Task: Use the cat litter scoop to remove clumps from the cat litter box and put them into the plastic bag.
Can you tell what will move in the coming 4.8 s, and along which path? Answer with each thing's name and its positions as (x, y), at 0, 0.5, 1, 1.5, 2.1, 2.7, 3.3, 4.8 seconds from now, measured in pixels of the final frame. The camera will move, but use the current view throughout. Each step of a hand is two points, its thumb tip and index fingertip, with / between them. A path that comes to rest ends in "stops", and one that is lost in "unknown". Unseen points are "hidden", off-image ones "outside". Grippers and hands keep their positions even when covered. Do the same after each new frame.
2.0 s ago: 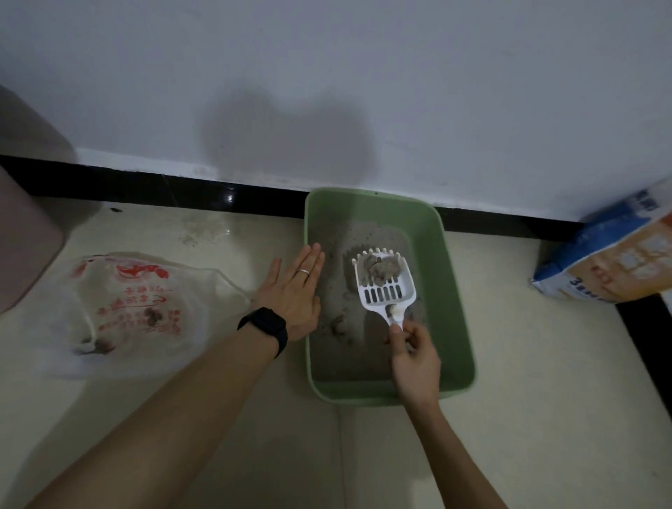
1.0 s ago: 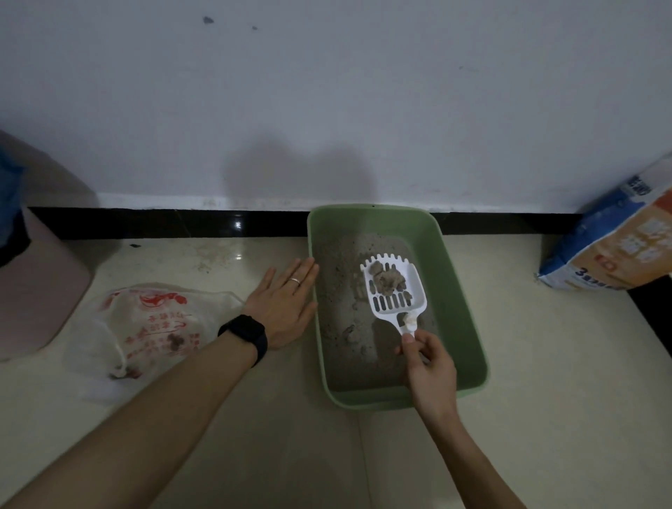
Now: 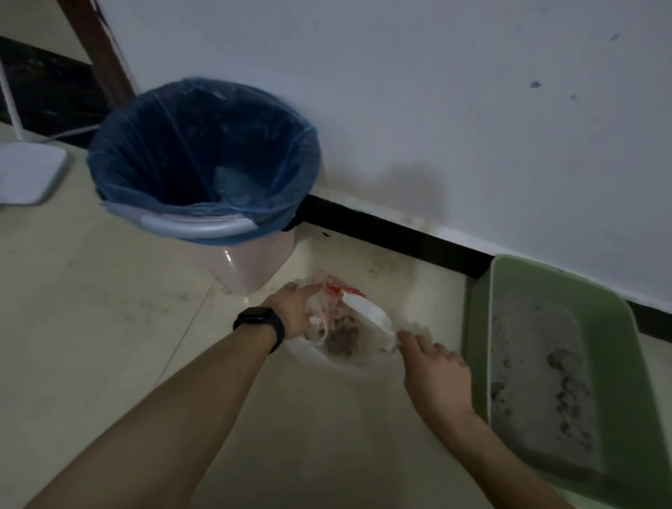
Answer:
white slotted litter scoop: (376, 324) (457, 317) (592, 456) (532, 409) (542, 388) (568, 394) (562, 372) (583, 400)
left hand: (305, 319)/(319, 280) (349, 306)/(352, 272) (504, 362)/(508, 319) (504, 363)/(512, 326) (502, 364)/(510, 325) (502, 366)/(509, 325) (447, 337)/(454, 297) (418, 326)/(426, 287)
right hand: (413, 370)/(402, 352) (479, 347)/(476, 340) (621, 467)/(635, 505) (556, 418)/(553, 431) (564, 412)/(553, 397) (591, 426)/(582, 414) (591, 403)/(581, 396) (614, 437)/(614, 429)

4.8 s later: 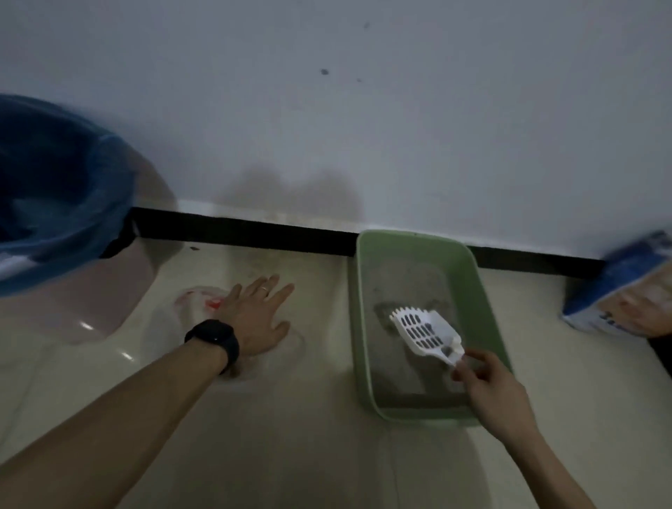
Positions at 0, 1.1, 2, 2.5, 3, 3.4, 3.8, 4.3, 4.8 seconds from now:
white slotted litter scoop: (434, 339) (461, 340) (449, 308) (456, 324) (452, 327) (424, 307) (305, 307) (247, 321) (266, 312)
left hand: (290, 318)/(292, 278) (379, 311)/(367, 272) (382, 312)/(371, 271) (380, 329)/(373, 286) (379, 332)/(373, 289) (312, 310)/(308, 268) (186, 334)/(180, 281) (179, 357)/(182, 311) (180, 350)/(183, 301)
right hand: (457, 362)/(458, 355) (470, 359)/(469, 351) (449, 336)/(452, 323) (461, 358)/(463, 343) (457, 360)/(459, 345) (434, 343)/(436, 324) (326, 337)/(320, 313) (310, 358)/(274, 329) (305, 337)/(290, 311)

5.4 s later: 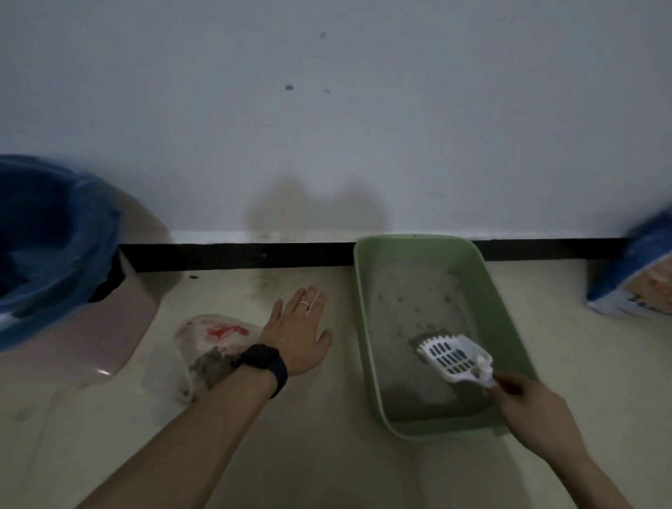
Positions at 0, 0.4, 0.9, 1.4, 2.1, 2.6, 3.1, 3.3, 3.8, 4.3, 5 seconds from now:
white slotted litter scoop: (467, 363) (454, 372) (398, 304) (436, 323) (454, 326) (357, 309) (239, 355) (240, 352) (365, 321) (469, 365) (448, 328)
left hand: (329, 324)/(323, 286) (379, 325)/(368, 289) (374, 327)/(366, 287) (373, 328)/(366, 288) (378, 329)/(369, 292) (240, 335)/(232, 288) (180, 383)/(167, 329) (182, 381)/(170, 329) (237, 341)/(229, 295) (388, 328)/(377, 287) (387, 336)/(374, 295)
right hand: (488, 386)/(485, 380) (480, 391)/(471, 384) (405, 321)/(401, 316) (446, 357)/(443, 353) (462, 366)/(456, 364) (380, 344)/(372, 335) (288, 383)/(267, 365) (300, 383)/(275, 361) (384, 354)/(380, 354) (486, 391)/(490, 405) (452, 355)/(442, 356)

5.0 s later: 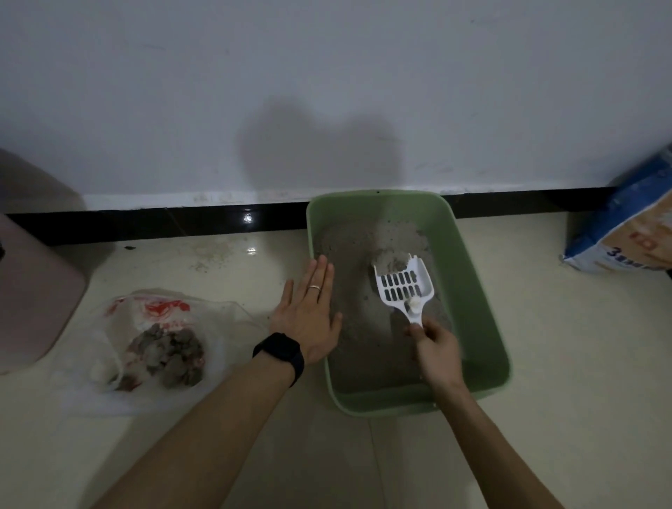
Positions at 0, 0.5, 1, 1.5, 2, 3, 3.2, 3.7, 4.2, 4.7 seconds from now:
white slotted litter scoop: (408, 295) (415, 305) (407, 303) (248, 307) (179, 333) (442, 302) (427, 283) (421, 269) (424, 287) (369, 285)
left hand: (340, 307)/(326, 262) (340, 308)/(327, 263) (323, 306)/(317, 263) (130, 351)/(114, 289) (122, 370)/(107, 307) (342, 301)/(325, 258) (341, 303)/(325, 258) (342, 306)/(326, 259) (340, 310)/(326, 262) (257, 304)/(247, 259)
right hand: (412, 324)/(402, 325) (422, 345)/(410, 348) (417, 348)/(406, 347) (273, 342)/(263, 331) (241, 371)/(216, 348) (448, 319)/(442, 335) (431, 295)/(426, 312) (428, 298)/(420, 303) (432, 330)/(424, 328) (385, 328)/(376, 323)

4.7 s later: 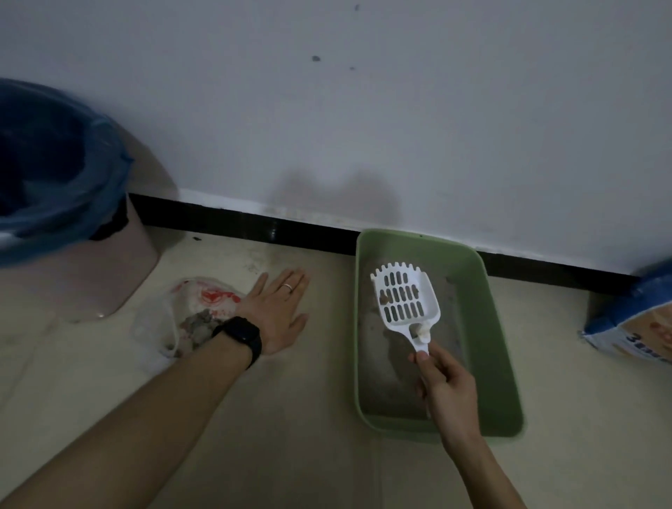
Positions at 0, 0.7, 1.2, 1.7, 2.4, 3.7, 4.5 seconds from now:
white slotted litter scoop: (411, 313) (234, 325) (261, 315) (333, 319) (218, 335) (213, 334) (422, 329)
left hand: (308, 309)/(307, 269) (168, 344)/(167, 288) (192, 330)/(188, 281) (251, 304)/(250, 259) (173, 346)/(166, 293) (191, 320)/(183, 325) (314, 293)/(308, 264)
right hand: (419, 353)/(412, 348) (269, 350)/(256, 338) (283, 337)/(283, 325) (359, 350)/(352, 334) (269, 385)/(247, 355) (252, 370)/(235, 345) (438, 364)/(430, 359)

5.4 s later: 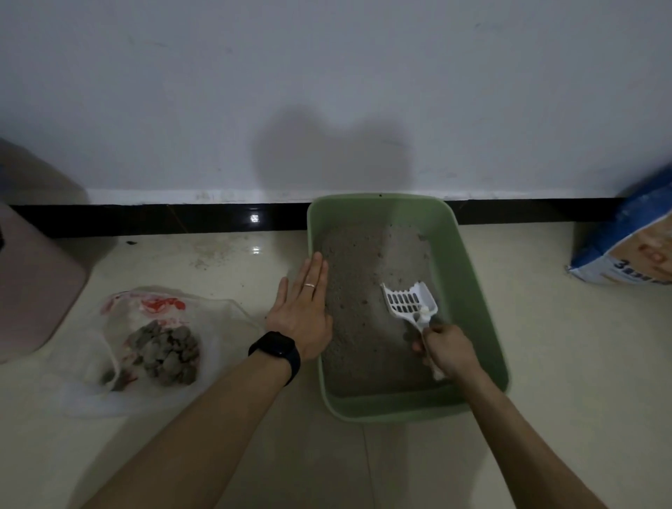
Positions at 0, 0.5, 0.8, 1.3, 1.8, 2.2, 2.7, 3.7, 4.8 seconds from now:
white slotted litter scoop: (415, 307) (419, 295) (417, 301) (320, 295) (183, 339) (201, 314) (432, 302) (416, 262) (421, 254)
left hand: (327, 306)/(321, 258) (326, 309)/(320, 259) (324, 309)/(322, 260) (202, 305)/(191, 256) (98, 369)/(91, 313) (111, 342)/(107, 298) (294, 296)/(285, 252) (327, 315)/(315, 259) (329, 318)/(315, 261)
right hand: (423, 327)/(415, 344) (434, 330)/(422, 346) (433, 335)/(421, 353) (348, 329)/(337, 350) (244, 376)/(230, 365) (233, 337)/(233, 344) (440, 332)/(432, 344) (420, 289)/(412, 288) (421, 282)/(416, 274)

